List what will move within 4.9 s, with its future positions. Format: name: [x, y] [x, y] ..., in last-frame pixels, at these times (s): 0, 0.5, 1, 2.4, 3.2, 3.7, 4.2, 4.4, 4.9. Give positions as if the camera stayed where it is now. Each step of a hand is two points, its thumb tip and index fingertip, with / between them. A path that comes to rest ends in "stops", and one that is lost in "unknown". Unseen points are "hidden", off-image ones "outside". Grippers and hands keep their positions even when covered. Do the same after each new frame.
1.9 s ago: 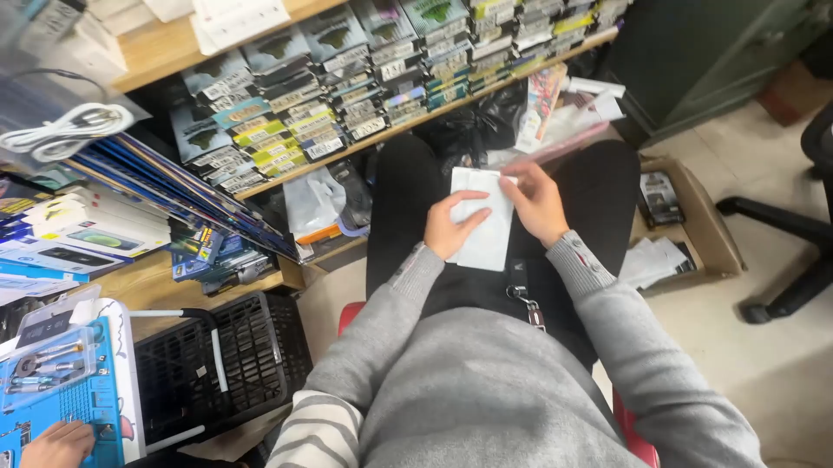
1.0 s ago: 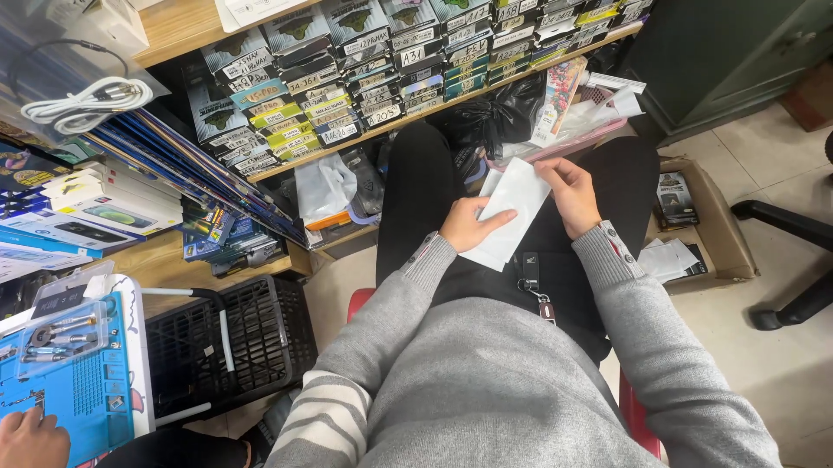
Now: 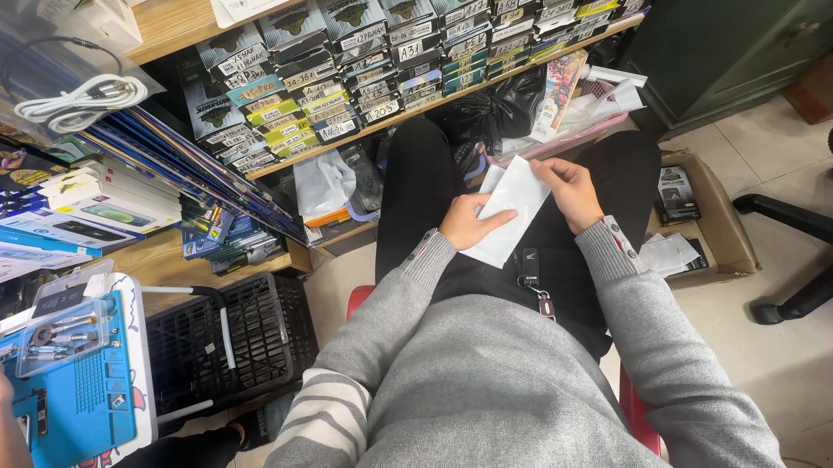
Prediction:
white paper sleeve: [509, 209] [510, 210] [511, 209] [496, 196] [488, 193] [480, 192] [498, 200] [499, 202] [489, 196]
black HD glass screen protector: hidden [528, 165] [543, 157] [534, 159] [510, 153] [503, 139] [534, 162] [533, 163] [514, 154]
stack of white paper sleeves: [488, 187] [489, 186] [489, 184] [484, 233] stops
left hand: [521, 214]/[507, 216] [521, 212]/[506, 216] [520, 213]/[508, 209] [507, 187]/[501, 202] [496, 178]/[495, 189] [484, 174]/[487, 183] [510, 189]/[507, 198] [508, 187]/[505, 199] [495, 178]/[494, 190]
right hand: [533, 162]/[528, 172] [521, 164]/[516, 165] [539, 155]/[534, 155] [550, 154]/[544, 163] [519, 174]/[513, 140] [506, 193]/[487, 183] [573, 144]/[578, 114] [566, 149]/[580, 115] [501, 188]/[491, 158]

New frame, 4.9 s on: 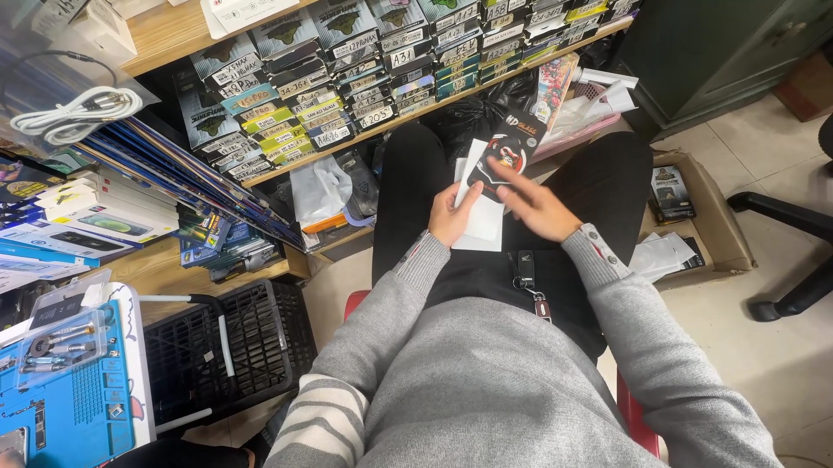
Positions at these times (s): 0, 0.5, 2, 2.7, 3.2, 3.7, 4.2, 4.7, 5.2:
black HD glass screen protector: [506, 156] [519, 164] [523, 170] [503, 152] [520, 167] [503, 153] [497, 145] [514, 161] [520, 168]
left hand: [488, 180]/[488, 192] [499, 189]/[498, 197] [506, 192]/[502, 202] [483, 180]/[483, 188] [500, 189]/[498, 198] [482, 178]/[484, 188] [478, 175]/[481, 184] [494, 181]/[494, 193] [500, 188]/[497, 200]
right hand: [494, 190]/[484, 160] [530, 155]/[515, 140] [558, 145]/[553, 121] [497, 187]/[479, 176] [558, 145]/[551, 122] [510, 181]/[494, 160] [500, 190]/[482, 188] [558, 144]/[534, 146] [547, 154]/[537, 133]

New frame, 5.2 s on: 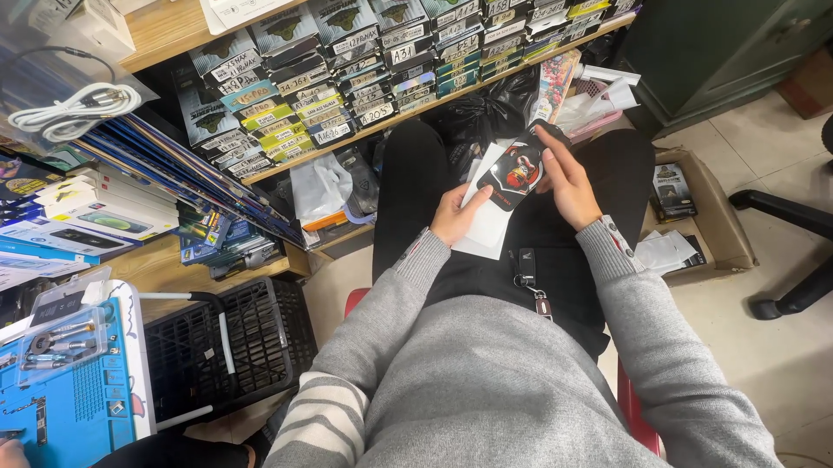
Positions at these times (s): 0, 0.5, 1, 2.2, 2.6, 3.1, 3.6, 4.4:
white paper sleeve: [491, 202] [485, 198] [492, 203] [488, 200] [487, 198] [485, 198] [475, 192] [493, 202]
black HD glass screen protector: [522, 166] [515, 156] [525, 169] [520, 163] [516, 160] [512, 159] [499, 147] [524, 171]
left hand: [501, 186]/[498, 198] [488, 185]/[489, 192] [502, 191]/[501, 200] [499, 183]/[497, 192] [494, 180]/[494, 192] [492, 181]/[492, 192] [476, 175]/[476, 178] [504, 188]/[502, 198]
right hand: [549, 152]/[539, 131] [489, 193]/[473, 175] [560, 142]/[547, 124] [553, 146]/[539, 129] [554, 147]/[559, 117] [535, 159]/[540, 125] [484, 205]/[469, 177] [555, 146]/[552, 120]

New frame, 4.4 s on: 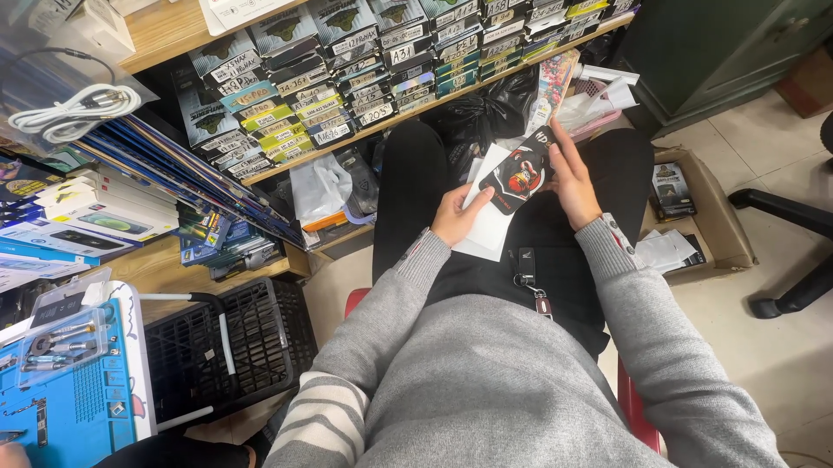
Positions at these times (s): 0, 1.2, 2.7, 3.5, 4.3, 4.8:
white paper sleeve: [492, 202] [491, 201] [490, 201] [481, 195] [484, 197] [472, 190]
black HD glass screen protector: [523, 170] [522, 168] [522, 169] [509, 154] [512, 163] [497, 147]
left hand: [503, 187]/[501, 198] [501, 186]/[499, 197] [500, 187]/[499, 197] [485, 179]/[485, 185] [489, 180]/[491, 192] [472, 171]/[474, 178]
right hand: [554, 145]/[551, 119] [561, 142]/[555, 118] [553, 148]/[549, 121] [508, 181]/[487, 174] [541, 154]/[538, 126] [493, 201]/[476, 178]

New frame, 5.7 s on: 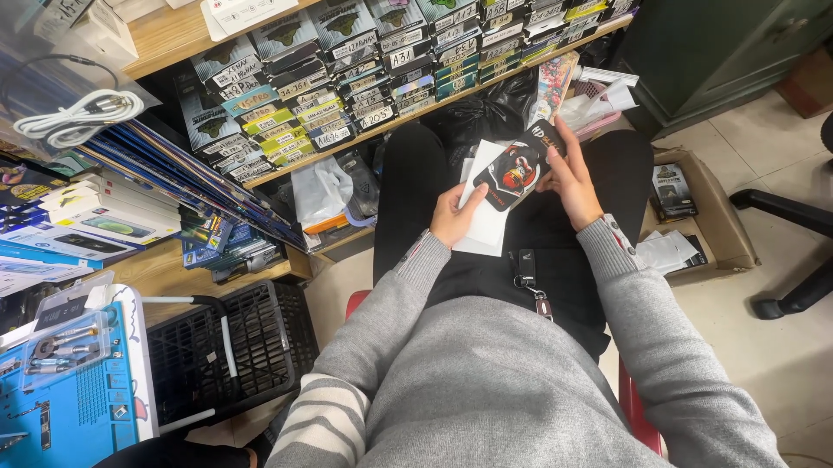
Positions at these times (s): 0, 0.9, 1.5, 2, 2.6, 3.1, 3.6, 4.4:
white paper sleeve: [488, 200] [485, 199] [492, 201] [495, 213] [502, 230] [500, 231] [500, 219] [499, 209]
black HD glass screen protector: [518, 165] [516, 163] [525, 166] [526, 177] [562, 142] [532, 166] [532, 165] hidden
stack of white paper sleeves: [478, 234] [477, 233] [478, 235] [474, 196] [484, 194] [482, 191] [482, 187] [475, 181]
left hand: [497, 184]/[496, 192] [491, 182]/[491, 189] [501, 186]/[498, 197] [488, 180]/[490, 183] [500, 196]/[498, 196] [497, 193]/[498, 194] [509, 200]/[502, 197] [502, 196]/[499, 195]
right hand: [554, 148]/[557, 119] [520, 164]/[508, 141] [533, 157]/[527, 152] [527, 164]/[522, 163] [571, 143]/[570, 148] [529, 158]/[525, 159] [534, 157]/[563, 117] [520, 176]/[517, 172]

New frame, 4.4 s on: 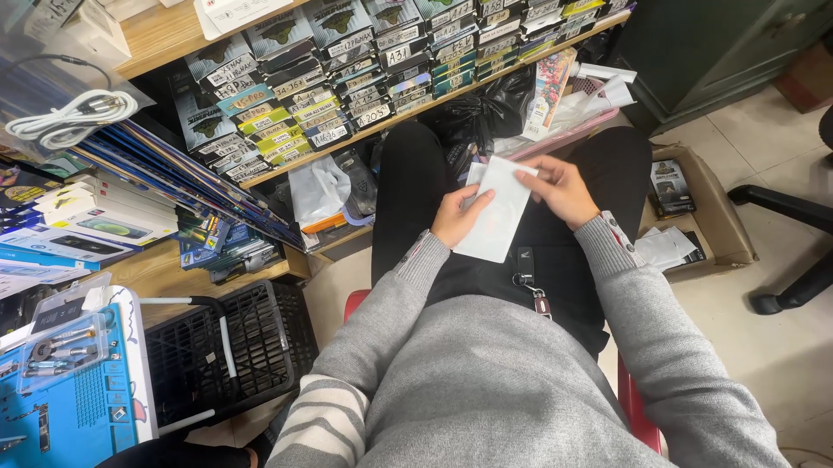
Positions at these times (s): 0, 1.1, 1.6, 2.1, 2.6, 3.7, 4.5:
white paper sleeve: [497, 208] [685, 241] [663, 266] [660, 250] stops
white paper sleeve: hidden [486, 214] [487, 213] [487, 211] [492, 212] [501, 196] [505, 199]
stack of white paper sleeves: [474, 179] hidden hidden hidden hidden [479, 233] [478, 237]
left hand: [500, 194]/[497, 194] [483, 187]/[499, 194] [486, 187]/[501, 194] [485, 198]/[498, 187] [496, 200]/[491, 178] [507, 198]/[491, 191] [508, 200]/[499, 193]
right hand: [518, 175]/[516, 170] [669, 254]/[678, 253] [639, 278]/[647, 280] [641, 263]/[648, 264] [548, 144]/[545, 138] [521, 160]/[519, 155] [533, 155]/[527, 157]

